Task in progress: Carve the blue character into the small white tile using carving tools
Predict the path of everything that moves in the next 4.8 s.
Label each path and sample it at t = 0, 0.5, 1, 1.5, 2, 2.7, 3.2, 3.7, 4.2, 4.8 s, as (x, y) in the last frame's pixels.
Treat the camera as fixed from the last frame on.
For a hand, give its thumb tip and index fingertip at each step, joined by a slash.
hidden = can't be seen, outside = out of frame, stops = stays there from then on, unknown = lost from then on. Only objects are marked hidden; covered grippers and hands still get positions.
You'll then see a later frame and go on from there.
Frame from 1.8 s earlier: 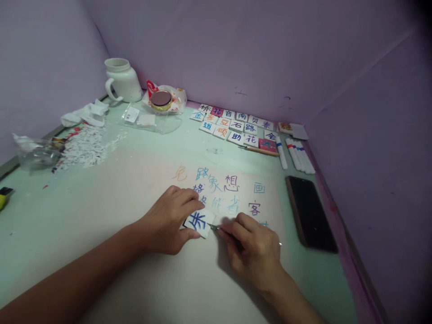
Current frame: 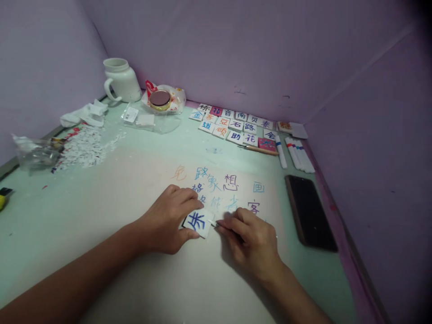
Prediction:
silver craft knife: (234, 231) (241, 237) (234, 234) (236, 239) (238, 233) (232, 227) (234, 233) (235, 237) (235, 249) (233, 234)
right hand: (224, 225)/(219, 226) (227, 233)/(222, 233) (221, 226)/(218, 227) (222, 232)/(218, 235) (227, 229)/(221, 228) (222, 224)/(218, 221) (221, 226)/(220, 229) (220, 232)/(219, 232) (220, 242)/(219, 242) (220, 224)/(220, 226)

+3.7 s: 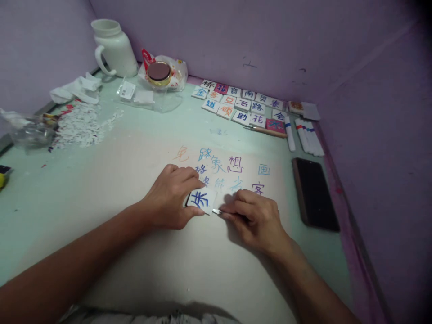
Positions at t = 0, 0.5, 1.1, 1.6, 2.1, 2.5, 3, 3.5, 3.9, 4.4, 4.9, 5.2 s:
silver craft knife: (238, 216) (239, 227) (236, 214) (238, 216) (239, 232) (254, 198) (247, 201) (230, 193) (229, 196) (227, 196) stops
left hand: (203, 208)/(202, 189) (202, 208)/(201, 187) (203, 206)/(203, 187) (202, 207)/(203, 188) (201, 208)/(202, 187) (207, 204)/(198, 181) (194, 205)/(207, 182) (198, 204)/(202, 185) (194, 204)/(201, 184) (195, 205)/(202, 189) (197, 205)/(201, 193) (198, 205)/(199, 194)
right hand: (224, 211)/(222, 211) (224, 220)/(222, 221) (224, 204)/(223, 206) (223, 210)/(221, 211) (221, 225)/(220, 229) (246, 194)/(239, 195) (241, 196)/(233, 190) (237, 197)/(223, 185) (235, 199)/(220, 191) (230, 196)/(219, 192) (226, 190)/(217, 190) (226, 190)/(216, 186)

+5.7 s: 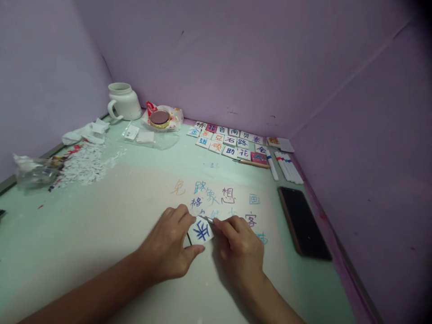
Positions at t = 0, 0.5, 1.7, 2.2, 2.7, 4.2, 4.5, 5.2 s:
silver craft knife: (221, 228) (221, 226) (241, 207) (241, 207) (241, 207) (238, 213) (231, 231) (239, 228)
left hand: (197, 241)/(197, 228) (196, 241)/(196, 230) (191, 239)/(210, 228) (189, 241)/(208, 228) (179, 230)/(200, 214) (185, 239)/(198, 220) (183, 236)/(200, 217) (189, 233)/(194, 213)
right hand: (220, 222)/(213, 222) (222, 221)/(214, 221) (214, 222)/(213, 229) (221, 228)/(217, 236) (216, 237)/(213, 245) (238, 215)/(234, 215) (228, 232)/(221, 230) unknown

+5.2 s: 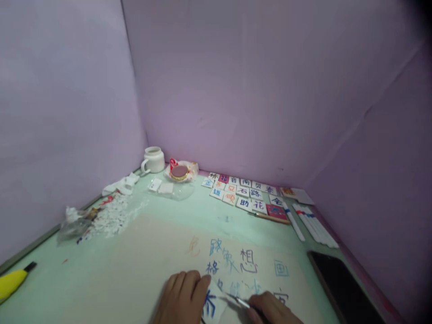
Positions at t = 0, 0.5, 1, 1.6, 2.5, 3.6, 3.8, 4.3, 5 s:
small white tile with blue 朱 character: (212, 305) (220, 319) outside outside outside outside outside outside outside
silver craft knife: (268, 315) (276, 312) (295, 308) outside outside outside outside outside outside
left hand: (204, 315)/(210, 283) outside/(236, 314) outside outside outside outside outside outside outside

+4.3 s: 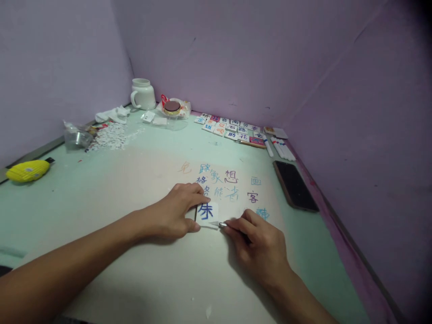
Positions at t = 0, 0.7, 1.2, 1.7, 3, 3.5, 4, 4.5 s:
silver craft knife: (239, 232) (235, 231) (236, 229) (237, 229) (237, 232) (236, 232) (245, 230) (249, 229)
left hand: (197, 224)/(211, 206) (197, 224)/(211, 209) (200, 230)/(206, 212) (203, 232)/(201, 214) (199, 229)/(212, 214) stops
right hand: (230, 224)/(227, 226) (231, 225)/(229, 229) (233, 222)/(231, 231) (234, 223)/(232, 228) (233, 225)/(232, 232) (232, 224)/(233, 236) (233, 228)/(231, 233) (238, 224)/(233, 224)

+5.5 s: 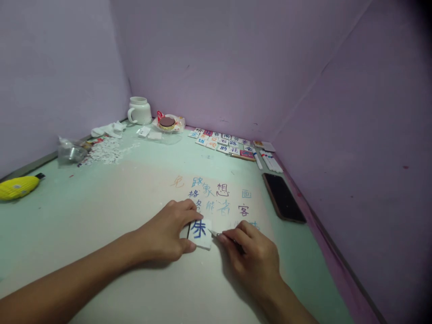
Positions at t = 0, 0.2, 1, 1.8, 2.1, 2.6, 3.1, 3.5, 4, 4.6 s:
silver craft knife: (233, 241) (230, 248) (235, 252) (224, 247) (225, 248) (226, 248) (227, 249) (242, 241) (232, 248) (225, 249)
left hand: (191, 246)/(202, 229) (191, 247)/(201, 227) (195, 249)/(200, 227) (196, 251)/(200, 226) (197, 251)/(200, 227) (197, 251)/(199, 226) (197, 251)/(199, 227) (196, 252)/(201, 225) (193, 257)/(204, 224) (194, 252)/(203, 229)
right hand: (224, 235)/(223, 238) (223, 241)/(223, 248) (226, 246)/(224, 251) (221, 237)/(221, 247) (219, 239)/(220, 249) (221, 237)/(221, 248) (218, 239)/(223, 252) (229, 235)/(229, 244) (225, 240)/(223, 244) (219, 240)/(220, 251)

